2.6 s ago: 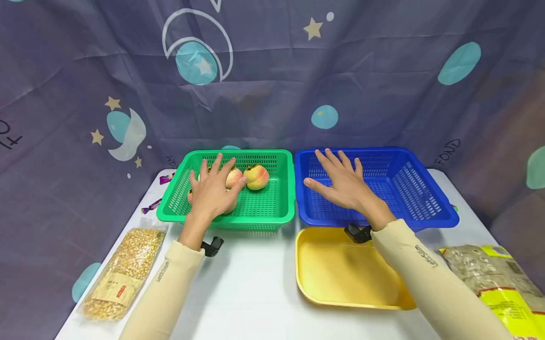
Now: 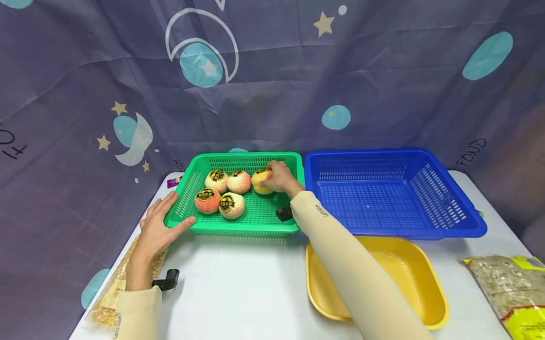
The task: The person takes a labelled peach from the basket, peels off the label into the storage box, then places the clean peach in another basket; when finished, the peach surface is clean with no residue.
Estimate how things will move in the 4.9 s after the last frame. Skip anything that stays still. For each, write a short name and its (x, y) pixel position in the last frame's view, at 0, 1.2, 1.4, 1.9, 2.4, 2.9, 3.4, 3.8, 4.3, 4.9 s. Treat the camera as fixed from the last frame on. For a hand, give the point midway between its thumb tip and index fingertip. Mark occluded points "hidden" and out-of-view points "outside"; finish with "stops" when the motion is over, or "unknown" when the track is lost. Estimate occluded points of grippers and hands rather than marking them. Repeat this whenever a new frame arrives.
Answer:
yellow peach with red blush: (262, 182) (260, 185) (261, 204) (268, 254) (275, 274) (275, 276) (280, 280) (281, 276) (283, 275) (282, 271)
round black and yellow label: (261, 172) (256, 175) (257, 194) (263, 246) (269, 268) (268, 270) (277, 278) (280, 275) (284, 275) (293, 268)
left hand: (192, 205) (194, 202) (205, 199) (242, 237) (264, 264) (270, 272) (285, 283) (288, 277) (291, 277) (290, 273)
right hand: (270, 175) (264, 182) (265, 202) (271, 255) (279, 275) (281, 277) (288, 281) (290, 269) (294, 268) (303, 262)

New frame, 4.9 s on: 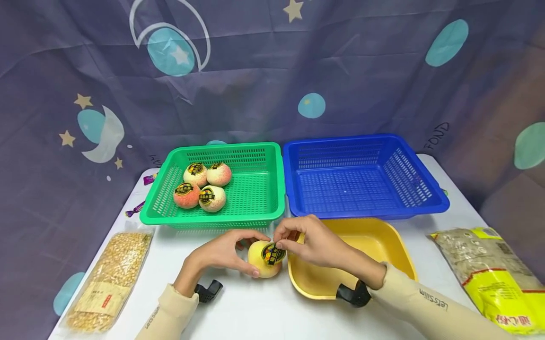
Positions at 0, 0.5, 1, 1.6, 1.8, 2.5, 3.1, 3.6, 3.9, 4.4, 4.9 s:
yellow peach with red blush: (265, 259) (263, 258) (263, 258) (262, 257) (262, 258) (262, 257) (260, 261) (252, 255) (252, 222) (275, 169) (316, 150)
round black and yellow label: (273, 253) (308, 251) (312, 256) (312, 251) (310, 250) (308, 262) stops
left hand: (273, 260) (271, 258) (271, 257) (270, 257) (271, 257) (270, 256) (269, 259) (261, 249) (261, 216) (284, 162) (328, 145)
right hand: (284, 247) (317, 248) (326, 256) (327, 254) (326, 256) (326, 255) (346, 237) (421, 185) (431, 187) stops

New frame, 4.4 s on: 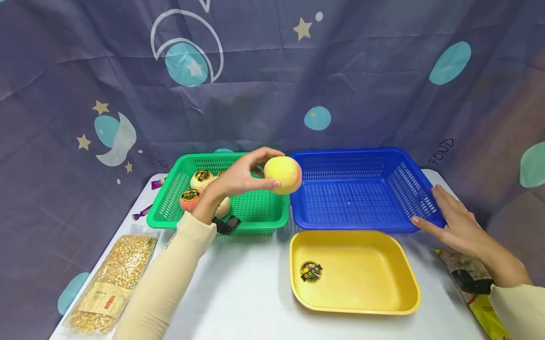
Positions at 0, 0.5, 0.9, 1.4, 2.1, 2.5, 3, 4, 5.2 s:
yellow peach with red blush: (283, 175) (326, 159) (345, 164) (351, 184) (341, 191) (319, 211) stops
left hand: (290, 170) (333, 155) (354, 161) (363, 181) (358, 188) (363, 178) (348, 180) (225, 187) (177, 204)

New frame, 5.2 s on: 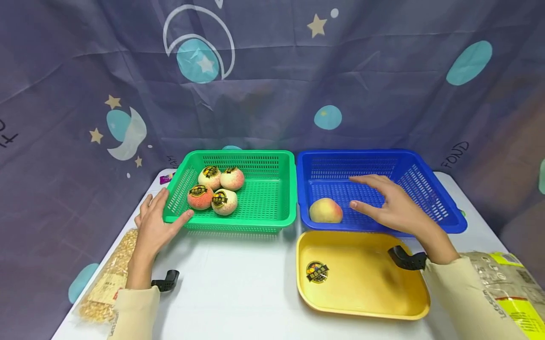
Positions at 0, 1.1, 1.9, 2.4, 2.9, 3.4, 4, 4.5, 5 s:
pale peach with pink speckles: (225, 202) (225, 202) (225, 202) (224, 202) (226, 203) (227, 198) (236, 193) (248, 221) (267, 254)
round black and yellow label: (220, 199) (220, 199) (220, 199) (219, 200) (221, 200) (222, 194) (232, 188) (246, 216) (264, 251)
left hand: (185, 200) (184, 202) (184, 202) (185, 202) (185, 203) (185, 202) (185, 202) (196, 202) (241, 245)
right hand: (357, 193) (251, 180) (231, 189) (226, 199) (229, 201) (229, 196) (241, 191) (255, 219) (271, 253)

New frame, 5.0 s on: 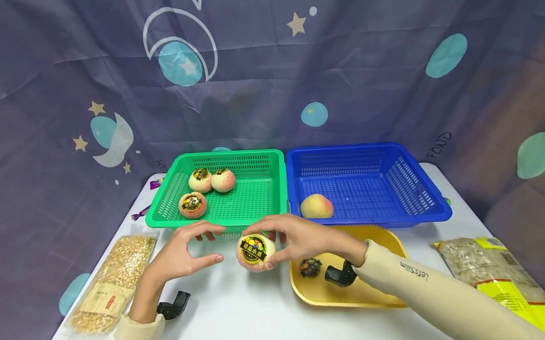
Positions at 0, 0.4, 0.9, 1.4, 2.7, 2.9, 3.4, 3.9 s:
pale peach with pink speckles: (256, 252) (262, 267) (262, 269) (265, 269) (262, 268) stops
round black and yellow label: (253, 249) (257, 266) (257, 267) (265, 267) (268, 269) (269, 263) (311, 261) (336, 260)
left hand: (231, 245) (249, 260) (258, 267) (271, 268) (267, 269) (268, 266) stops
right hand: (261, 251) (265, 267) (265, 269) (273, 271) (271, 263) (275, 256) (315, 255) (341, 257)

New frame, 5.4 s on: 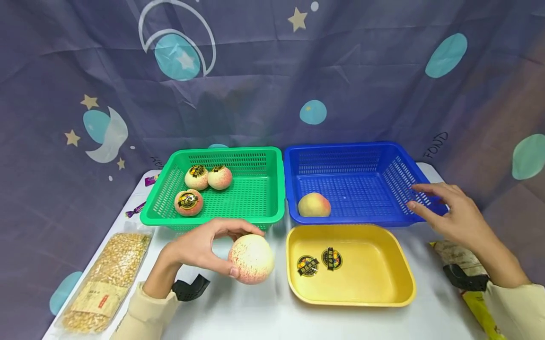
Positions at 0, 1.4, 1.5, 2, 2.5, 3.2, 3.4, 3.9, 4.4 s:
pale peach with pink speckles: (251, 259) (330, 142) (334, 145) (339, 156) (337, 165) (338, 177) (322, 176) stops
left hand: (258, 255) (331, 143) (337, 145) (346, 157) (344, 170) (341, 177) (341, 175) (345, 174) (291, 182)

